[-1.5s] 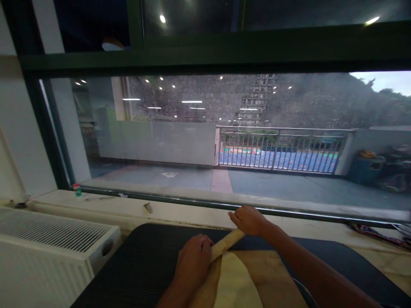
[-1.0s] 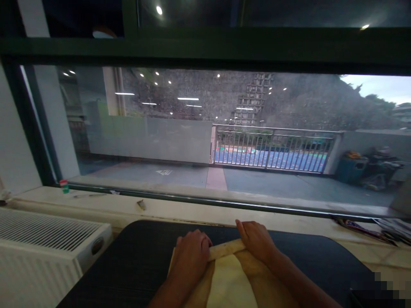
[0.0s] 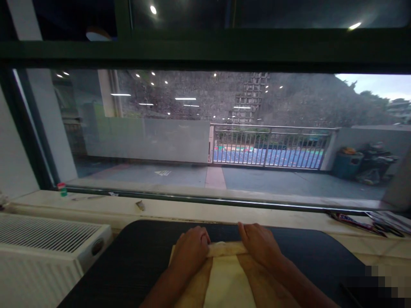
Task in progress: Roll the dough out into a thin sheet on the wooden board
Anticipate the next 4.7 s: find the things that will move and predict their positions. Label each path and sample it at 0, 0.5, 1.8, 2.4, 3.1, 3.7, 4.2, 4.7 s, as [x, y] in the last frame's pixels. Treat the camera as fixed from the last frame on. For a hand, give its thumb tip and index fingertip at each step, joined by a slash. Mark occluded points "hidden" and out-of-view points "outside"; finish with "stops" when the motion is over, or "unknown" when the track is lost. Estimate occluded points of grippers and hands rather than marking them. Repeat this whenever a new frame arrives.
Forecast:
wooden rolling pin: [227, 248] [225, 244] [230, 263] [232, 268] [232, 281] [231, 297] [230, 299] [231, 303]
left hand: [203, 236]/[208, 245] [199, 231]/[207, 242] [207, 244]/[214, 239] [207, 245]/[211, 242] [208, 248]/[213, 238] [208, 254]/[215, 241] [209, 250]/[215, 243] [209, 251]/[215, 244]
right hand: [239, 224]/[243, 240] [234, 215]/[243, 230] [246, 239]/[249, 255] [250, 245]/[252, 261] [253, 260]/[252, 280] [257, 281]/[258, 303] [258, 297]/outside outside

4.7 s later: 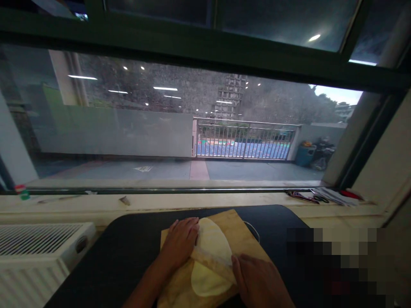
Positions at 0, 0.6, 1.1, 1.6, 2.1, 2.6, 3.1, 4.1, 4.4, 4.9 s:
wooden rolling pin: [213, 263] [209, 275] [215, 250] [214, 237] [215, 242] [215, 245] [213, 236] [213, 244] [213, 234] [213, 235]
left hand: [195, 229]/[200, 224] [191, 249]/[198, 230] [184, 241]/[192, 224] [192, 232]/[198, 225] [192, 231]/[198, 223] [192, 232]/[197, 223] [193, 222]/[197, 224] [194, 226]/[197, 224] [193, 228]/[198, 223] [192, 222]/[196, 225]
right hand: [234, 261]/[232, 278] [231, 283]/[232, 287] [237, 231]/[237, 238] [231, 219]/[227, 222] [233, 226]/[230, 234] [234, 228]/[234, 238] [228, 219]/[231, 231] [230, 233]/[229, 245] [229, 231]/[228, 241] [226, 220]/[228, 232]

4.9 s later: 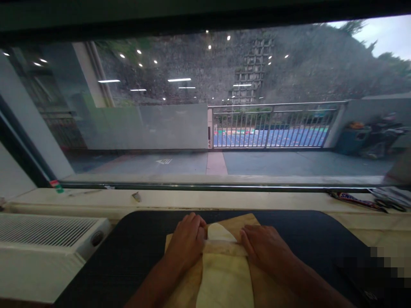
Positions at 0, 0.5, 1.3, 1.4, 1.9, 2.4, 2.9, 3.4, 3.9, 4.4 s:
wooden rolling pin: [224, 248] [222, 240] [218, 228] [218, 227] [220, 231] [223, 233] [223, 242] [221, 245] [223, 253] [215, 266]
left hand: [199, 229]/[204, 232] [197, 228]/[204, 231] [196, 222]/[204, 227] [195, 222]/[203, 227] [197, 221]/[205, 228] [197, 222]/[205, 227] [199, 226]/[206, 229] [199, 227]/[206, 229] [201, 223]/[208, 228] [201, 223]/[209, 222]
right hand: [241, 231]/[244, 245] [236, 223]/[243, 234] [229, 207]/[237, 216] [229, 204]/[236, 213] [232, 208]/[239, 219] [236, 211]/[240, 222] [241, 221]/[244, 234] [242, 228]/[246, 242] [249, 244]/[249, 258] [241, 272]/[242, 291]

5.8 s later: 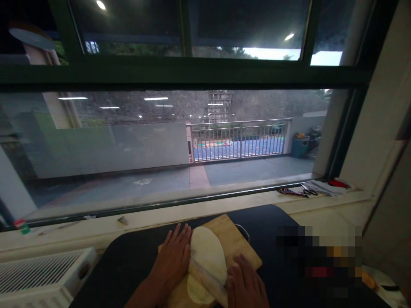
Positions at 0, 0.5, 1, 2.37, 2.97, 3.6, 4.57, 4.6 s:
wooden rolling pin: [208, 281] [213, 259] [208, 245] [210, 230] [209, 229] [216, 226] [210, 228] [209, 228]
left hand: [188, 246]/[191, 231] [200, 229]/[202, 223] [202, 215]/[205, 216] unknown
right hand: [233, 274]/[227, 266] [231, 248]/[225, 246] [225, 241]/[222, 235] [223, 219]/[223, 220] [221, 221]/[220, 220] [226, 211]/[226, 214] [223, 220]/[225, 228] [223, 220]/[225, 229]

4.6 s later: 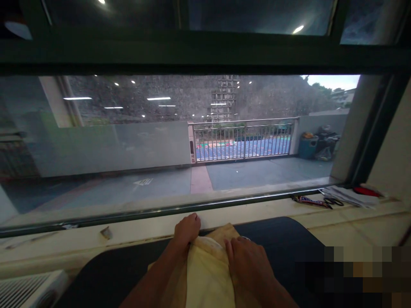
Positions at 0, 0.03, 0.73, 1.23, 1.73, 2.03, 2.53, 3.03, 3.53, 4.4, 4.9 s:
wooden rolling pin: [211, 248] [209, 249] [207, 275] [212, 259] [207, 241] [216, 251] [215, 257] [225, 272] [230, 297] outside outside
left hand: [201, 224]/[197, 222] [200, 225]/[196, 223] [179, 266]/[185, 246] [188, 256]/[192, 240] [188, 246]/[191, 238] [197, 251]/[200, 240] [192, 254]/[198, 243] [202, 279]/[203, 255] outside/[210, 279] outside/[202, 281] outside
right hand: [228, 241]/[230, 252] [227, 242]/[230, 253] [233, 282]/[226, 268] [226, 226]/[226, 237] [217, 220]/[214, 216] [229, 234]/[224, 233] [230, 233]/[228, 237] [246, 268]/[236, 253] [252, 272]/[250, 280] outside/[244, 277] outside

